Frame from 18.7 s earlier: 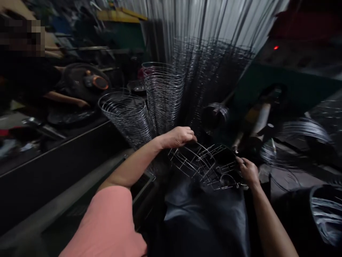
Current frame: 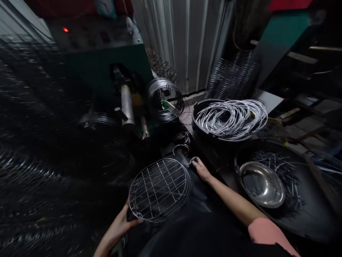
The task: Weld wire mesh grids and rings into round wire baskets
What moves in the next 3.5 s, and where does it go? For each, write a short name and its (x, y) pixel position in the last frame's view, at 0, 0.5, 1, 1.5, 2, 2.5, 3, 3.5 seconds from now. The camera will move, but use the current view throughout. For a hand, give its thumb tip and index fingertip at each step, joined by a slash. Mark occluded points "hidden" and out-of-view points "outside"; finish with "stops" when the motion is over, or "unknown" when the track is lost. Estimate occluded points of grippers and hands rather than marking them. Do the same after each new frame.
round wire mesh grid: (159, 190) (161, 188) (163, 185) (147, 187) (138, 161) (143, 156) (144, 155) (141, 152)
bunch of short wire pieces: (192, 162) (203, 153) (203, 158) (193, 161) (152, 156) (153, 156) (153, 155) (149, 150)
left hand: (142, 214)/(135, 194) (141, 171)/(138, 159) (164, 164)/(167, 165) (146, 173)/(148, 155) (145, 167)/(136, 145) (150, 163)/(141, 144) (148, 162)/(139, 144) (145, 157)/(136, 139)
right hand: (192, 161)/(191, 161) (201, 145)/(203, 146) (201, 154)/(201, 153) (189, 161)/(189, 161) (151, 160)/(150, 162) (154, 160)/(149, 159) (157, 158)/(149, 157) (152, 153)/(145, 153)

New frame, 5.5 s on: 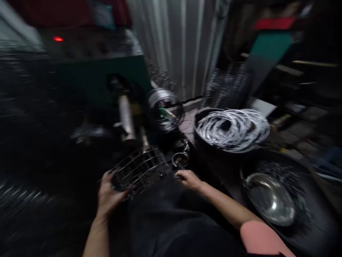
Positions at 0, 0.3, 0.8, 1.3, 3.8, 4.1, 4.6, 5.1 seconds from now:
round wire mesh grid: (139, 173) (145, 176) (151, 171) (151, 167) (147, 180) (154, 177) (152, 173) (150, 167)
bunch of short wire pieces: (178, 176) (155, 177) (153, 174) (155, 171) (163, 182) (153, 180) (153, 178) (154, 170)
left hand: (131, 185)/(116, 171) (140, 190)/(131, 168) (146, 183)/(137, 163) (144, 181)/(134, 161) unknown
right hand: (178, 182)/(174, 181) (157, 182)/(154, 186) (157, 180)/(148, 175) (156, 175)/(151, 176) (166, 190)/(161, 179) (153, 185)/(151, 179) (157, 183)/(148, 180) (155, 173)/(150, 174)

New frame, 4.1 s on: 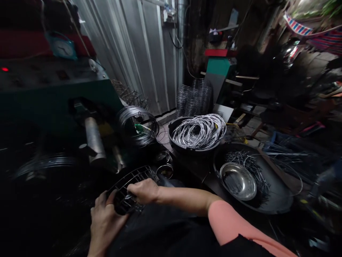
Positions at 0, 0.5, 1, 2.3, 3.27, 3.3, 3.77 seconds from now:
round wire mesh grid: (131, 191) (129, 188) (126, 183) (121, 177) (119, 174) (119, 175) (122, 176)
bunch of short wire pieces: (130, 194) (130, 192) (131, 185) (161, 183) (170, 182) (171, 182) (175, 184)
left hand: (126, 205)/(116, 191) (125, 203)/(110, 186) (122, 199)/(108, 180) (118, 185)/(102, 171) (114, 184)/(98, 170) (115, 185)/(99, 171) (120, 190)/(97, 172)
right hand: (131, 199)/(128, 194) (136, 196)/(125, 196) (132, 188)/(127, 190) (159, 185)/(158, 182) (166, 184)/(167, 184) (166, 184)/(167, 184) (169, 186)/(170, 185)

